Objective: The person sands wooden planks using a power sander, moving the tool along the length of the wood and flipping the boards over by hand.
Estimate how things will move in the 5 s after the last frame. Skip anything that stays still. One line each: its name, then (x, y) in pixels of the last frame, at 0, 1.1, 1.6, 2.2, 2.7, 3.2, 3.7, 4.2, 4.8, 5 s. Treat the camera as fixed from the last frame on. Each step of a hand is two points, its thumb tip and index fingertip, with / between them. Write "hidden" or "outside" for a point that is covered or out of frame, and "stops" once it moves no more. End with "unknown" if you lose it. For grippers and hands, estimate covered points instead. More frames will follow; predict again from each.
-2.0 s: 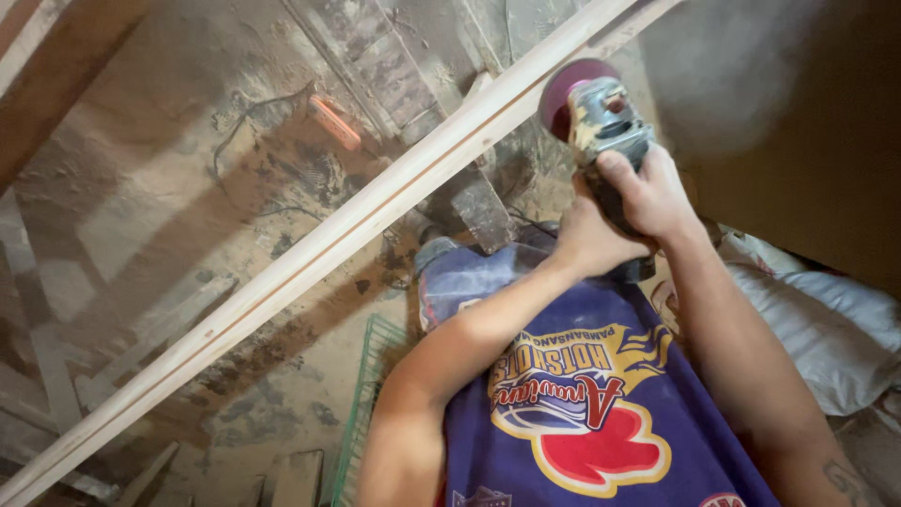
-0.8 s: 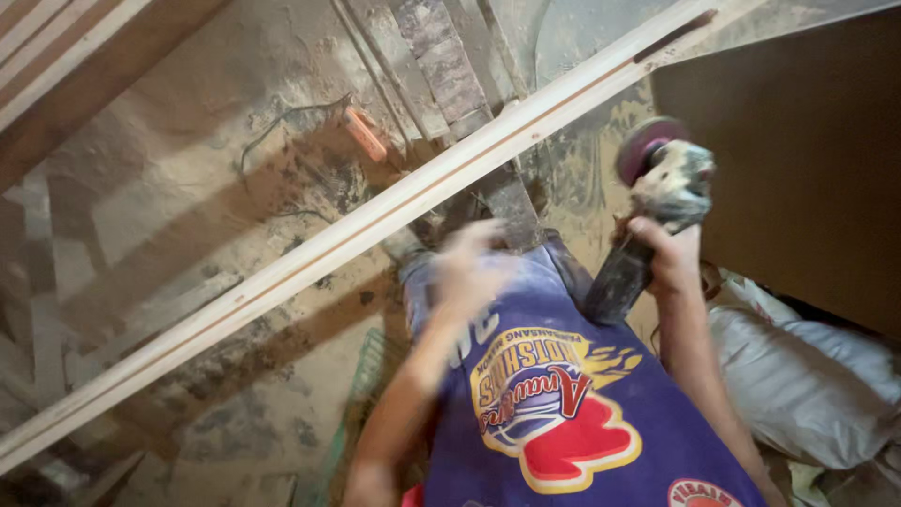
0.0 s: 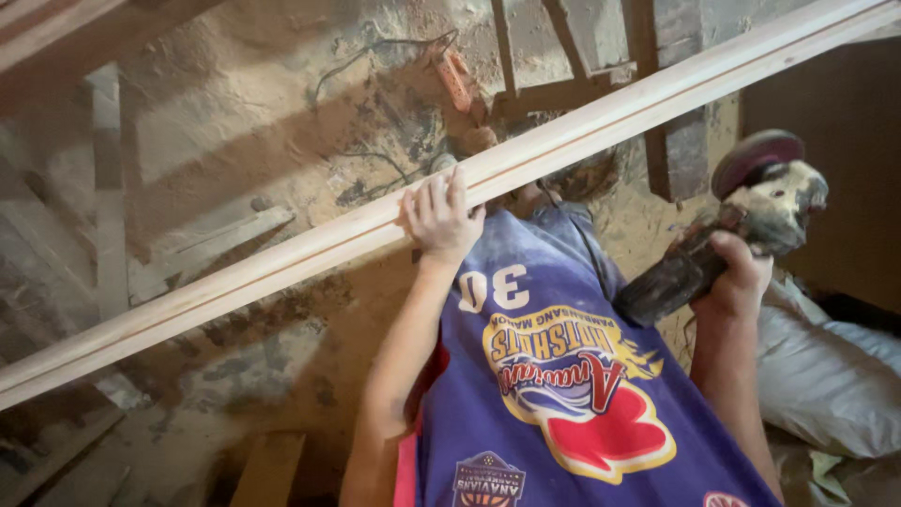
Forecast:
angle grinder with maroon sanding disc: (721, 232) (693, 236) (665, 226) (668, 238) (661, 251) (645, 263) (630, 259) (633, 267) (604, 247) (600, 235)
long grooved wooden plank: (439, 194) (356, 176) (372, 158) (389, 121) (386, 174) (283, 170) (361, 169) (404, 205) (370, 225) (358, 261)
left hand: (477, 201)/(458, 166) (348, 189)/(349, 160) (355, 182)/(368, 124) (387, 132)/(403, 93) (387, 188)/(399, 149) (269, 190)/(261, 175) (360, 169)/(354, 167) (414, 205)/(405, 199) (471, 265)/(445, 221) (518, 329)/(494, 275)
right hand: (719, 238)/(723, 216) (688, 235)/(695, 208) (649, 229)/(661, 207) (651, 243)/(664, 225) (651, 251)/(664, 231) (666, 263)/(666, 244) (647, 251)/(636, 234) (633, 250)/(617, 228) (667, 255)/(604, 204) (662, 226)/(590, 207)

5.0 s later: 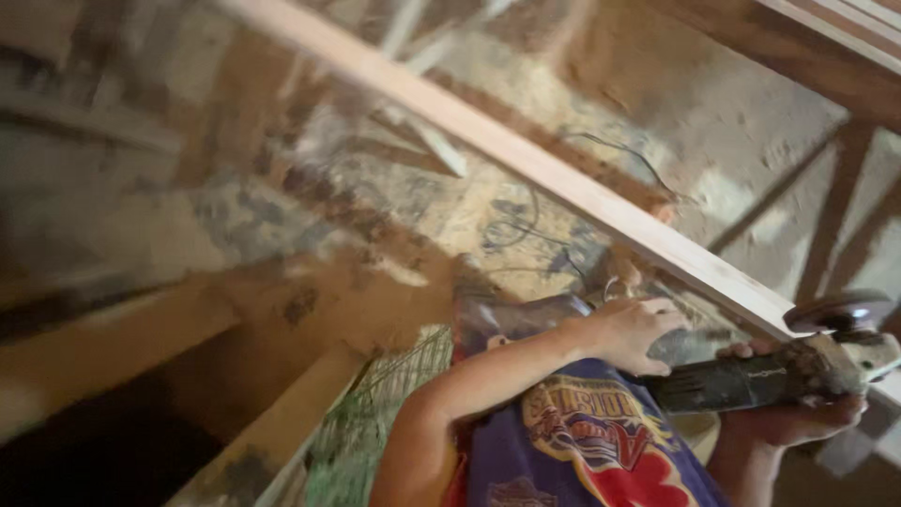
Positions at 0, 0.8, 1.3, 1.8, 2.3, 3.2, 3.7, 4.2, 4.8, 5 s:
angle grinder with maroon sanding disc: (781, 372) (516, 276) (531, 297) (414, 381) (476, 397) (704, 411) (649, 229) (645, 222) (669, 233) (681, 240)
long grooved wooden plank: (570, 186) (570, 186) (629, 270) (564, 225) (653, 317) (853, 252) stops
left hand: (660, 369)/(679, 319) (327, 255)/(308, 229) (250, 140)/(242, 74) (324, 134)/(335, 85) (398, 153)/(412, 119) (632, 373)/(647, 321) (667, 310)/(637, 233) (664, 293)/(632, 226) (677, 307)/(649, 242) (686, 315)/(656, 252)
right hand: (855, 409)/(793, 349) (580, 283)/(524, 255) (571, 320)/(543, 280) (446, 398)/(430, 362) (509, 434)/(499, 391) (753, 438)/(717, 393) (655, 226)/(640, 219) (643, 212)/(630, 211) (666, 227)/(650, 225) (681, 233)/(664, 231)

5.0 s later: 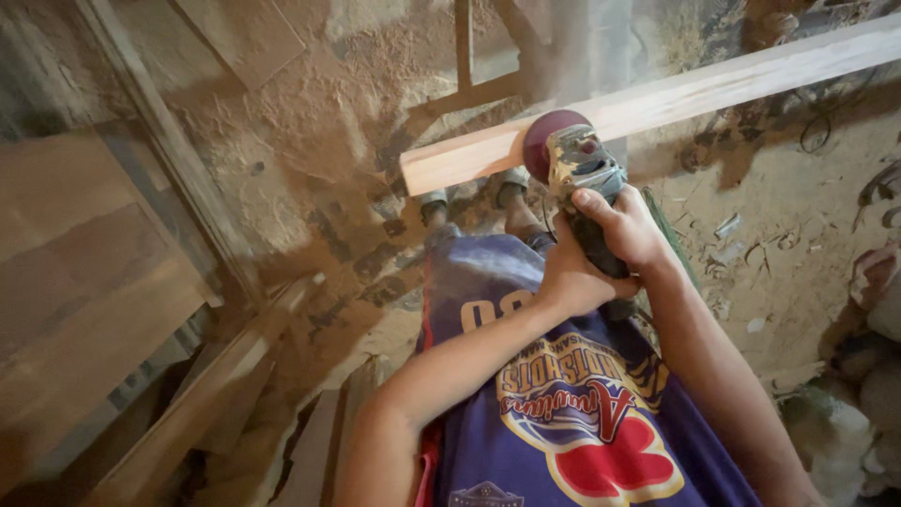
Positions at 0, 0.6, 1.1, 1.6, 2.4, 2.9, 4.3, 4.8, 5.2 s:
angle grinder with maroon sanding disc: (588, 194) (653, 185) (676, 198) (565, 195) (410, 217) (499, 209) (616, 179) (590, 186) (688, 177)
left hand: (639, 285)/(576, 218) (697, 280)/(633, 204) (712, 293)/(666, 204) (606, 284)/(551, 197) (476, 279)/(419, 220) (552, 285)/(502, 214) (632, 261)/(626, 194) (638, 260)/(599, 191) (729, 260)/(685, 184)
right hand: (579, 195)/(569, 192) (649, 183)/(636, 179) (681, 184)/(666, 179) (570, 186)/(560, 174) (395, 216)/(397, 210) (483, 208)/(482, 198) (619, 161)/(604, 157) (584, 176)/(579, 180) (685, 166)/(672, 169)

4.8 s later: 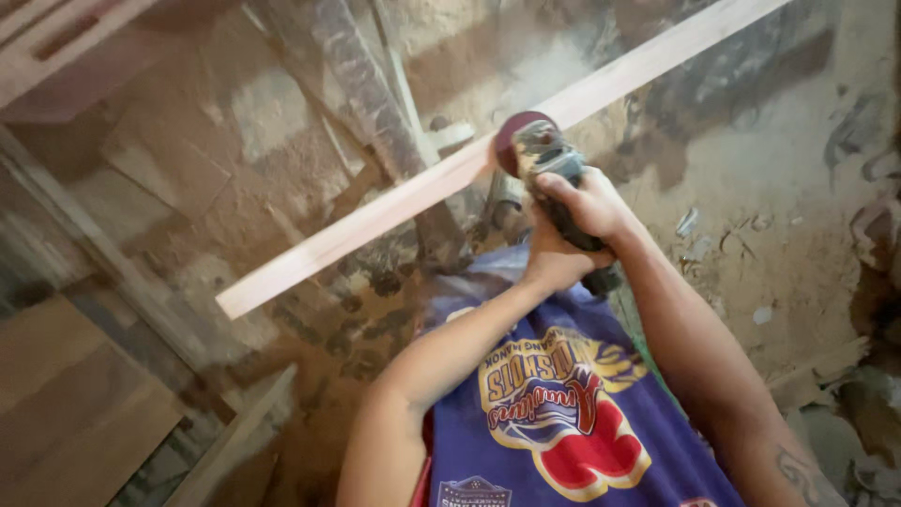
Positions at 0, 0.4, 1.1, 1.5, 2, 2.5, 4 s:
angle grinder with maroon sanding disc: (553, 190) (647, 162) (712, 130) (596, 180) (580, 209) (704, 179) (720, 152)
left hand: (616, 251)/(565, 193) (708, 233)/(647, 169) (743, 210)/(699, 134) (642, 259)/(601, 188) (633, 279)/(603, 238) (753, 255)/(724, 213) (786, 231)/(739, 177)
right hand: (544, 182)/(544, 186) (640, 152)/(632, 158) (717, 107)/(696, 107) (593, 173)/(586, 170) (571, 215)/(568, 195) (696, 174)/(686, 173) (715, 151)/(700, 145)

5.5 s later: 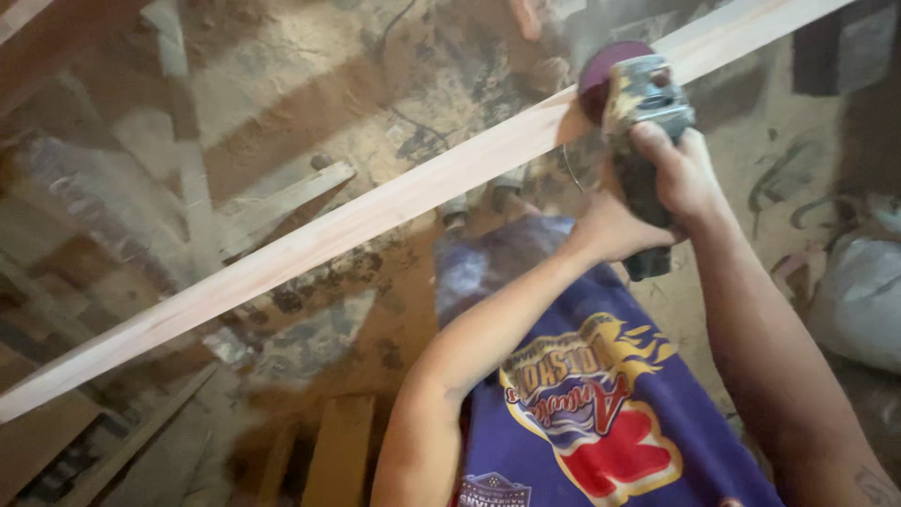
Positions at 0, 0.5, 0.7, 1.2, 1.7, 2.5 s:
angle grinder with maroon sanding disc: (642, 144) (486, 203) (456, 219) (582, 189) (675, 153) (727, 131)
left hand: (684, 233)/(627, 141) (561, 275)/(505, 211) (544, 281)/(491, 229) (644, 261)/(593, 200) (735, 235)/(678, 174) (751, 230)/(708, 150)
right hand: (644, 128)/(629, 120) (475, 208)/(471, 198) (439, 240)/(446, 213) (574, 191)/(571, 181) (665, 161)/(661, 150) (729, 127)/(710, 120)

